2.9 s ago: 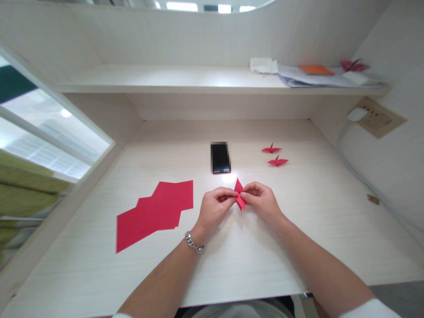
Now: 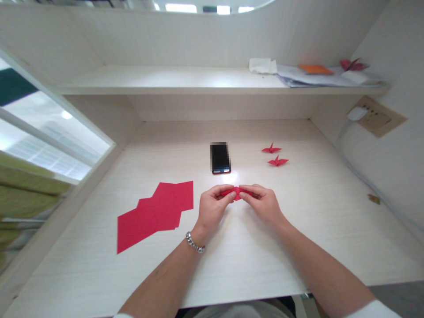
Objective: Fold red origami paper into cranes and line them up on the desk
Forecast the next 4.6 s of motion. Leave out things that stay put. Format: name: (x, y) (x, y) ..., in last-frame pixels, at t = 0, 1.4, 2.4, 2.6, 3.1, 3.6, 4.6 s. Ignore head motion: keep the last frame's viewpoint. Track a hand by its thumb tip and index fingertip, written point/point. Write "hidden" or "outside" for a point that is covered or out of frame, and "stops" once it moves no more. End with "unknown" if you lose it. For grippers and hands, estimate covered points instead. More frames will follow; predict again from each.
partly folded red origami paper: (237, 193) (240, 202) stops
left hand: (237, 194)/(234, 188) (240, 200)/(239, 197) (237, 199)/(239, 196) (238, 196)/(238, 193) (239, 196)/(237, 193) (240, 196)/(237, 192) (237, 195)/(234, 189)
right hand: (241, 195)/(238, 188) (240, 200)/(239, 197) (240, 196)/(240, 196) (240, 197)/(240, 195) (239, 197)/(240, 195) (240, 197)/(240, 194) (240, 196)/(242, 191)

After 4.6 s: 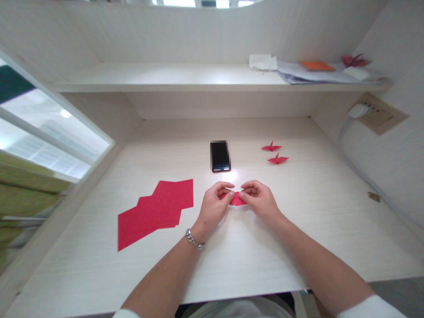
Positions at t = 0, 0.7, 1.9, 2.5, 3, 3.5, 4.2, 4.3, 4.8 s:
partly folded red origami paper: (237, 199) (238, 201) (234, 187) (239, 195) (239, 199) stops
left hand: (237, 193)/(234, 187) (240, 197)/(233, 192) (236, 191)/(235, 184) (235, 193)/(234, 184) (239, 198)/(239, 195) (237, 200)/(238, 198) (238, 196)/(238, 193) stops
right hand: (240, 194)/(242, 189) (239, 197)/(241, 190) (240, 191)/(235, 189) (243, 195)/(240, 194) stops

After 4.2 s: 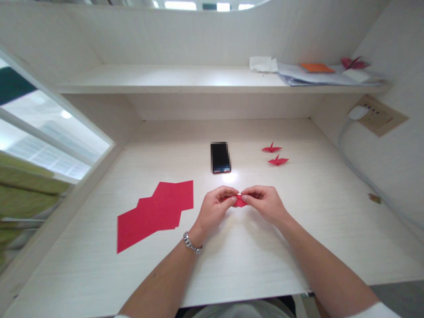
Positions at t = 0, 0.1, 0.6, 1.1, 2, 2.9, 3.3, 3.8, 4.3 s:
partly folded red origami paper: (239, 201) (238, 201) (239, 202) (241, 203) (240, 204) (238, 189) (241, 191) (238, 193) (238, 193)
right hand: (243, 199)/(241, 196) (243, 198)/(241, 196) (242, 199)/(240, 197) (240, 196)/(239, 196) (243, 197)/(245, 204) (241, 192)/(240, 194) (243, 193)/(246, 189) (244, 194)/(241, 190) (243, 195)/(241, 193)

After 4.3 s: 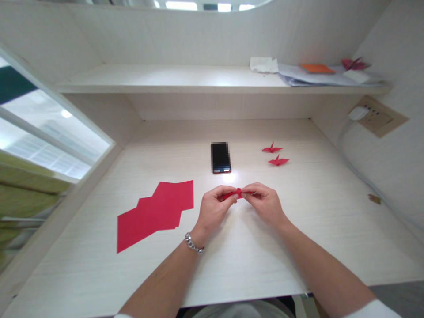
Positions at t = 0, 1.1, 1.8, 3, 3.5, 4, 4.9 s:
partly folded red origami paper: (238, 193) (242, 201) stops

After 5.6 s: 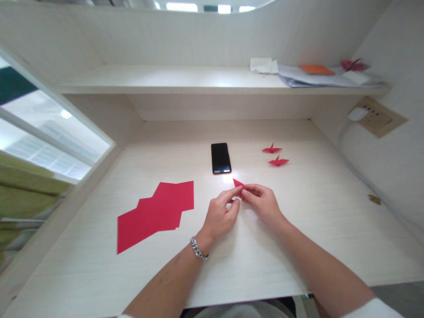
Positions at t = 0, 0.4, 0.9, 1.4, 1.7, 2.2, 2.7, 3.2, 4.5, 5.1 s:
partly folded red origami paper: (239, 187) (241, 199) (240, 203) (240, 201) (239, 200) (241, 202) (239, 205) (241, 205) (237, 188) (239, 190)
left hand: (241, 200)/(245, 189) (241, 198)/(241, 194) (239, 202)/(240, 200) (241, 201)/(238, 196) (239, 199)/(238, 193) (241, 201)/(237, 196) (240, 202)/(237, 199) (240, 202)/(238, 198) (238, 194)/(236, 193) (240, 195)/(239, 195)
right hand: (243, 191)/(241, 189) (242, 198)/(240, 199) (242, 202)/(240, 199) (242, 200)/(240, 198) (244, 199)/(241, 197) (242, 201)/(244, 198) (241, 203)/(240, 205) (242, 201)/(242, 206) (243, 193)/(242, 191) (241, 195)/(242, 193)

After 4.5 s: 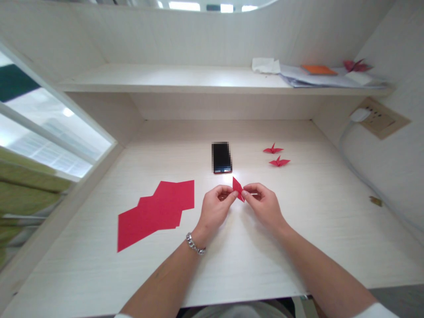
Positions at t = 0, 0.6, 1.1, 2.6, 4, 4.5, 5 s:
partly folded red origami paper: (238, 188) (240, 190) (240, 187) (242, 191) (241, 199) stops
left hand: (239, 193)/(236, 193) (241, 195)/(240, 195) (241, 197)/(244, 193) (240, 196)/(242, 190) (243, 196)/(242, 191) (244, 197)/(242, 197) (244, 198)/(244, 200)

